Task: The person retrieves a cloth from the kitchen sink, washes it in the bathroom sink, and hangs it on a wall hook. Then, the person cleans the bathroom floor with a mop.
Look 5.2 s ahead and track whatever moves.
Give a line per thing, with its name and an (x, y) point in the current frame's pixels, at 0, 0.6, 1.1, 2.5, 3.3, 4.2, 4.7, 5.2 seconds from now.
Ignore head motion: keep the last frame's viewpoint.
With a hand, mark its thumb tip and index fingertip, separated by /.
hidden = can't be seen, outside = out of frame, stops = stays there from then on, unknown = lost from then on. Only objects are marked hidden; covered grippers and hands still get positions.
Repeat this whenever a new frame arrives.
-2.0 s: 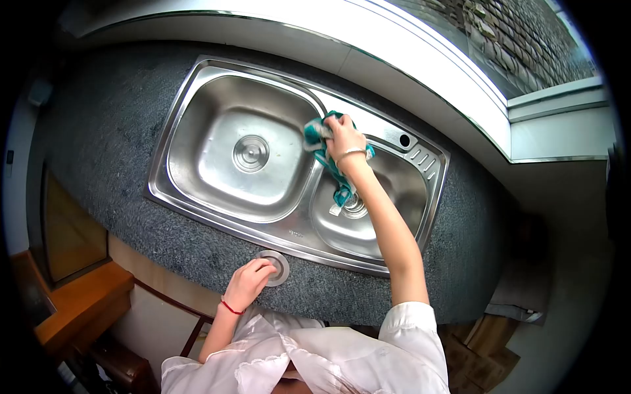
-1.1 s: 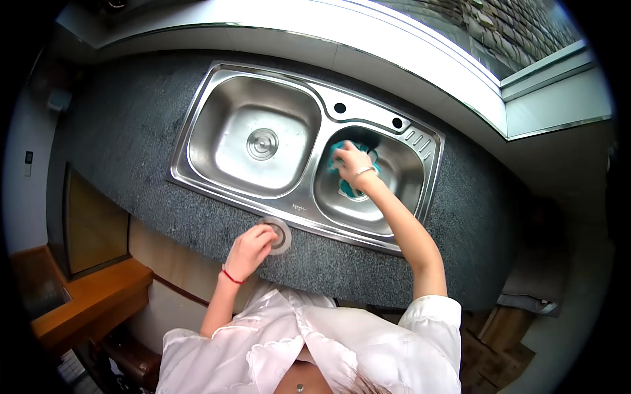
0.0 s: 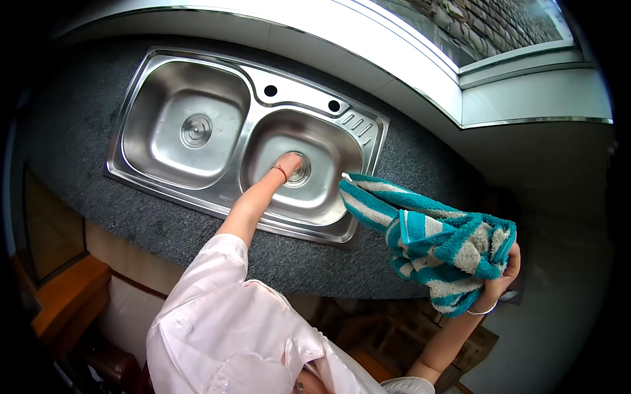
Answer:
teal and white striped cloth: (444, 246) (429, 241) (311, 163) (341, 193) (303, 191) (331, 214) (331, 217) (374, 233)
round metal sink strainer lid: (293, 168) (294, 169) (263, 152) (276, 158) (292, 158) (295, 168) (294, 169) (271, 185)
left hand: (295, 167)/(293, 167) (301, 172)/(300, 172) (262, 155)/(267, 151) (275, 159)/(281, 160) (289, 158)/(296, 157) (296, 169)/(298, 171) (295, 172)/(296, 172) (299, 189)/(316, 187)
right hand: (481, 260)/(493, 255) (463, 249)/(472, 246) (310, 163)/(332, 158) (359, 203)/(348, 182) (283, 205)/(270, 201) (347, 247)/(333, 231) (340, 245)/(338, 229) (424, 249)/(407, 207)

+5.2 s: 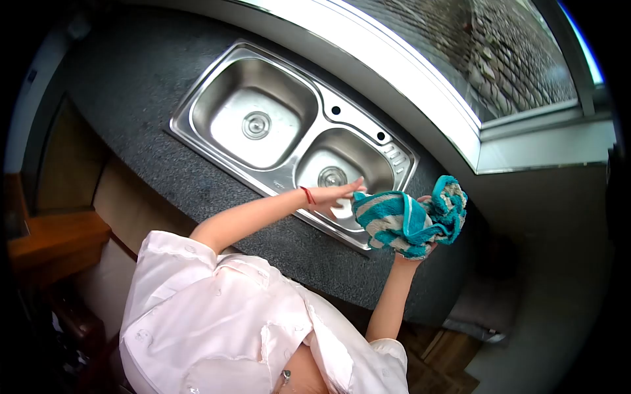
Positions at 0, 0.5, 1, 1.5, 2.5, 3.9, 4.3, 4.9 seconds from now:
teal and white striped cloth: (412, 219) (157, 194) (74, 300) (95, 332) outside outside outside outside
left hand: (359, 182)/(362, 191) (121, 193)/(147, 184) (73, 303)/(68, 295) (104, 340)/(91, 328) outside outside outside outside
right hand: (445, 234)/(436, 203) (173, 193)/(181, 161) (81, 299)/(65, 293) (87, 316)/(80, 326) outside outside outside outside

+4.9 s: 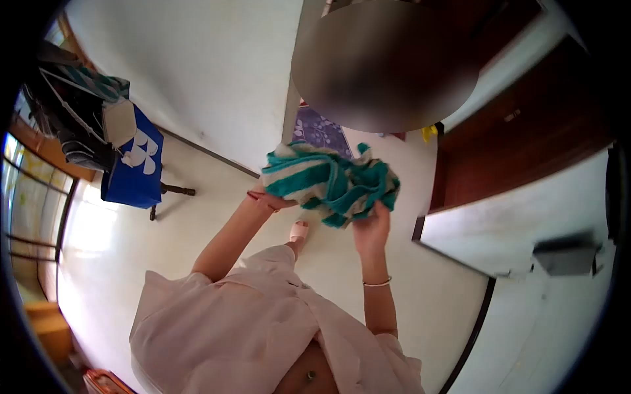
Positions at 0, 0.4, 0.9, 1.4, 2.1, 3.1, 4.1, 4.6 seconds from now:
teal and white striped cloth: (332, 183) (411, 83) (356, 17) (271, 10) outside outside outside outside
left hand: (301, 166)/(317, 158) (387, 60)/(400, 65) (345, 12)/(348, 12) (268, 12)/(266, 12) outside outside outside (283, 6)/(286, 6)
right hand: (375, 205)/(368, 186) (440, 92)/(430, 86) (377, 14)/(365, 13) outside/(275, 0) (285, 10)/(287, 11) outside outside outside

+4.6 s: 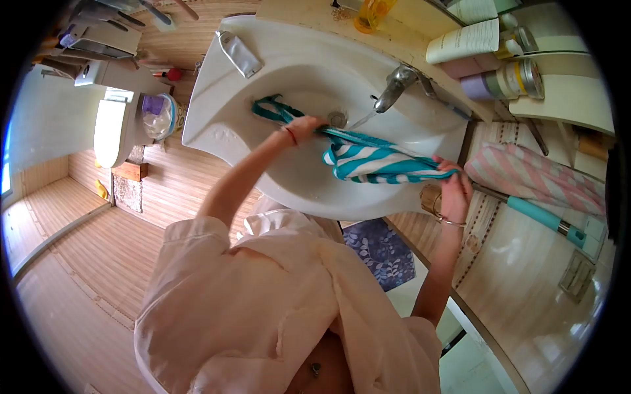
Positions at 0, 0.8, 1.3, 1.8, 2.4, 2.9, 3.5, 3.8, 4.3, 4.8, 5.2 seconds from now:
teal and white striped cloth: (367, 158) (328, 145) (334, 123) (334, 126) (368, 141) (356, 126) (332, 121) (352, 132) (406, 128) (332, 130) (330, 128)
left hand: (322, 139)/(327, 126) (300, 147)/(307, 133) (316, 120)/(316, 110) (335, 113)/(337, 118) (346, 117)/(346, 109) (326, 110)/(328, 101) (322, 136)/(329, 121) (323, 107)/(329, 101) (424, 76)/(434, 68) (315, 124)/(318, 116) (331, 120)/(328, 117)
right hand: (451, 176)/(443, 171) (363, 159)/(365, 150) (379, 149)/(387, 137) (353, 122)/(358, 125) (416, 156)/(428, 149) (396, 140)/(406, 135) (341, 140)/(344, 126) (387, 142)/(390, 137) (449, 115)/(448, 114) (354, 148)/(356, 134) (334, 130)/(340, 121)

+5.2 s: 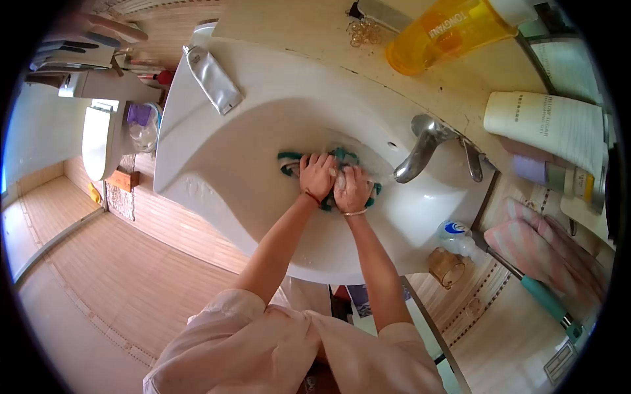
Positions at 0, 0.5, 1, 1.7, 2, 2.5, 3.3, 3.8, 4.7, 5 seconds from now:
teal and white striped cloth: (332, 175) (330, 196) (323, 218) (327, 209) (335, 229) (318, 226) (309, 218) (322, 244) (332, 186) (338, 178)
left hand: (334, 166)/(331, 160) (332, 174)/(331, 176) (314, 205)/(310, 191) (322, 180)/(321, 186) (327, 207)/(327, 210) (330, 220)/(327, 217) (329, 205)/(321, 206) (322, 221)/(315, 221) (300, 162)/(296, 154) (321, 193)/(330, 165)
right hand: (337, 179)/(345, 167) (341, 192)/(346, 186) (324, 216)/(336, 197) (337, 192)/(340, 189) (353, 206)/(358, 202) (338, 219)/(334, 213) (335, 204)/(334, 212) (332, 226)/(331, 219) (381, 185)/(387, 176) (359, 183)/(371, 171)

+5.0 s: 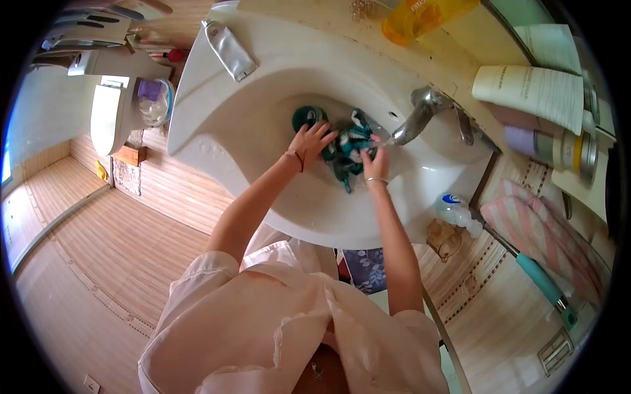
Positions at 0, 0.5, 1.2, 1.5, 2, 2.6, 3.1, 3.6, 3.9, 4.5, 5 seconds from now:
teal and white striped cloth: (342, 145) (351, 153) (339, 141) (345, 159) (357, 207) (344, 157) (340, 161) (385, 254) (382, 247) (334, 159) (330, 156)
left hand: (326, 158)/(335, 132) (303, 128)/(291, 108) (307, 153)/(309, 148) (305, 154)/(307, 148) (380, 230)/(388, 185) (326, 155)/(329, 141) (318, 146)/(318, 137) (395, 236)/(414, 215) (368, 237)/(396, 206) (331, 153)/(328, 140) (338, 140)/(330, 145)
right hand: (362, 150)/(373, 140) (412, 175)/(421, 167) (360, 181)/(361, 175) (391, 186)/(388, 186) (411, 214)/(401, 209) (355, 157)/(363, 151) (369, 156)/(374, 149) (422, 259)/(445, 245) (405, 249)/(426, 219) (338, 162)/(348, 147) (343, 140)/(348, 144)

